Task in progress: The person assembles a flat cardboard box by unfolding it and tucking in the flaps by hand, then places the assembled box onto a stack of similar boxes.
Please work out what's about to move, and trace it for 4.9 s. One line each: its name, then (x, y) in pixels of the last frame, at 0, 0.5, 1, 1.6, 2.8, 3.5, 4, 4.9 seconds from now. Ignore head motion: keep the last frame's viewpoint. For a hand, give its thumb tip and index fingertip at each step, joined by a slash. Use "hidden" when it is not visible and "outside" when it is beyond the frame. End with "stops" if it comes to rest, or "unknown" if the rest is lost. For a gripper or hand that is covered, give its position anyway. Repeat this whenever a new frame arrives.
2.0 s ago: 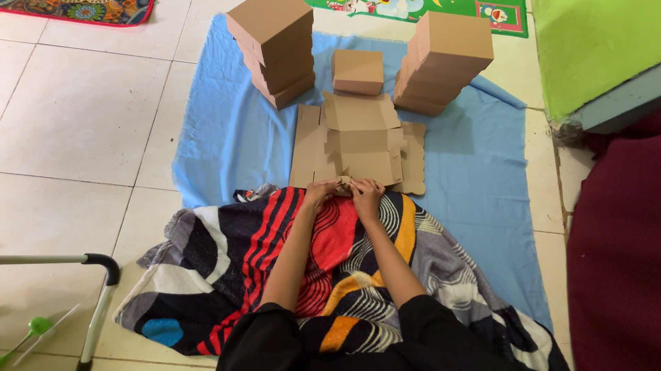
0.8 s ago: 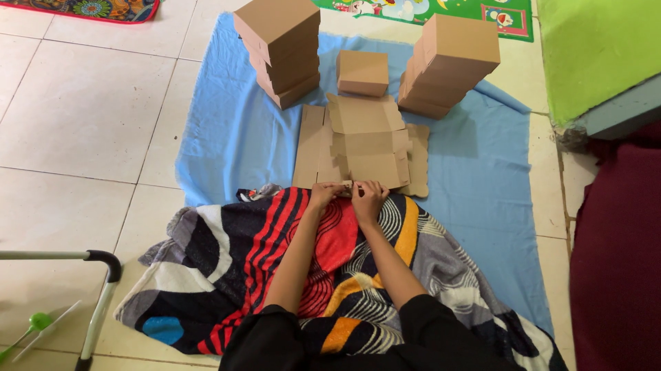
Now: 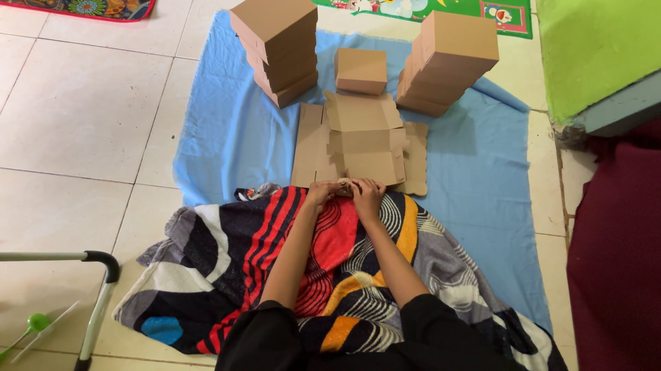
left hand: (342, 185)/(341, 183) (340, 186)/(338, 183) (341, 187)/(340, 184) (343, 187)/(341, 184) (341, 185)/(339, 183) (347, 183)/(340, 182) (349, 181)/(341, 180) (349, 188)/(341, 165)
right hand: (350, 182)/(351, 181) (350, 182)/(349, 181) (354, 183)/(352, 180) (352, 184)/(351, 181) (354, 185)/(357, 170) (352, 186)/(361, 167) (353, 185)/(354, 168) (386, 181)/(403, 162)

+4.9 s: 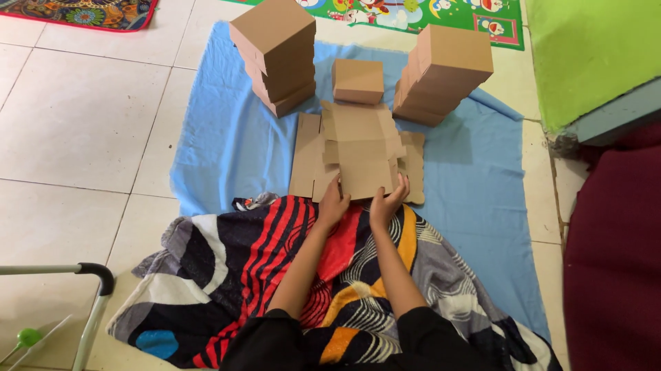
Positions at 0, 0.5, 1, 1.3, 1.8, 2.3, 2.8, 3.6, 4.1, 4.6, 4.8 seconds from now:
brown cardboard box blank with scalloped lid: (362, 154) (359, 150) (358, 153) (358, 153) (356, 155) (358, 156) (357, 157) (357, 155) (354, 154) (347, 157) (346, 155)
left hand: (346, 196)/(338, 174) (328, 191)/(326, 168) (324, 192)/(324, 169) (325, 185)/(326, 171) (326, 196)/(320, 171) (321, 198)/(319, 173) (320, 193)/(319, 171) (342, 183)/(342, 168) (389, 160)/(392, 143) (366, 159)/(367, 138) (368, 167)/(371, 144)
right hand: (383, 189)/(400, 171) (380, 180)/(407, 174) (360, 188)/(382, 160) (356, 190)/(382, 159) (355, 195)/(380, 159) (368, 196)/(388, 159) (371, 190)/(384, 163) (371, 187)/(381, 161) (369, 182)/(376, 168) (369, 181)/(371, 170) (374, 180)/(376, 170)

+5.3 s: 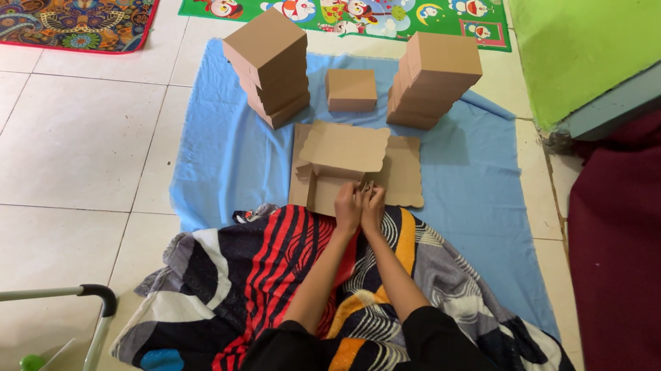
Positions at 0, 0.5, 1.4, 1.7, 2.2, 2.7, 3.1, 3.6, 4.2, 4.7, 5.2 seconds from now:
left hand: (357, 191)/(360, 186) (355, 201)/(358, 197) (356, 202)/(359, 197) (358, 203)/(361, 196) (361, 202)/(363, 195) (358, 202)/(362, 195) (359, 204)/(363, 197) (360, 202)/(364, 194) (359, 210)/(363, 190) (356, 211)/(363, 197) (324, 194)/(327, 177)

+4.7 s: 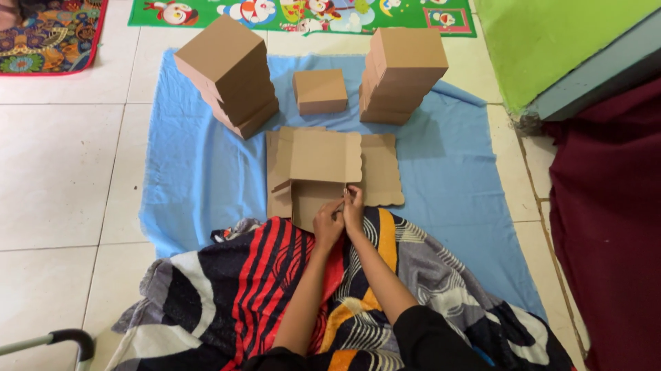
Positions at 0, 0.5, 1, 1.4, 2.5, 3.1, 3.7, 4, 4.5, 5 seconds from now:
left hand: (338, 215)/(343, 200) (303, 201)/(304, 184) (300, 186)/(291, 180) (291, 187)/(276, 181) (284, 191)/(278, 192) (287, 194)/(286, 195) (291, 191)/(282, 190) stops

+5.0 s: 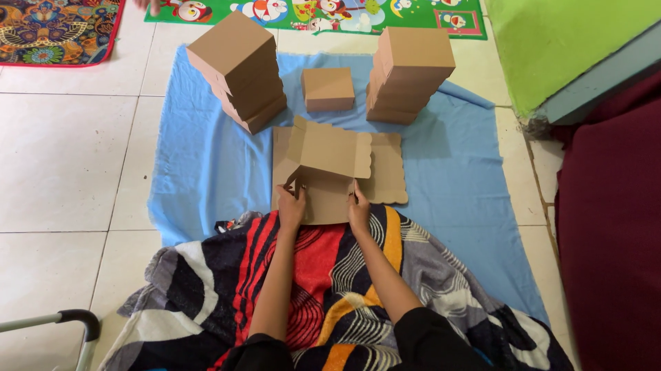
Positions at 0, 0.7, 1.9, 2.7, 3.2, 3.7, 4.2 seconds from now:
left hand: (302, 188)/(290, 187) (303, 190)/(289, 187) (303, 197)/(295, 188) (309, 195)/(299, 189) (303, 191)/(300, 193) stops
right hand: (352, 196)/(356, 180) (351, 196)/(355, 179) (309, 205)/(301, 187) (323, 166)/(326, 162) (312, 193)/(311, 192) (317, 195)/(315, 192) (319, 195)/(317, 190)

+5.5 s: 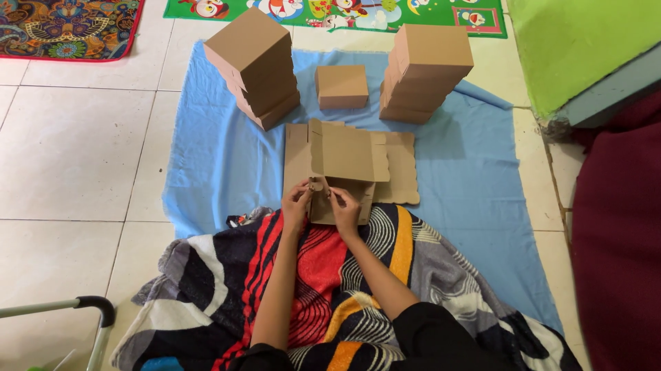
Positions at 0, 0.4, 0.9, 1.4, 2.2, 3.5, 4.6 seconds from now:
right hand: (330, 193)/(328, 187) (330, 191)/(326, 189) (327, 193)/(328, 187) (325, 193)/(327, 185) (327, 192)/(327, 184) (326, 197)/(323, 200) (330, 193)/(332, 192)

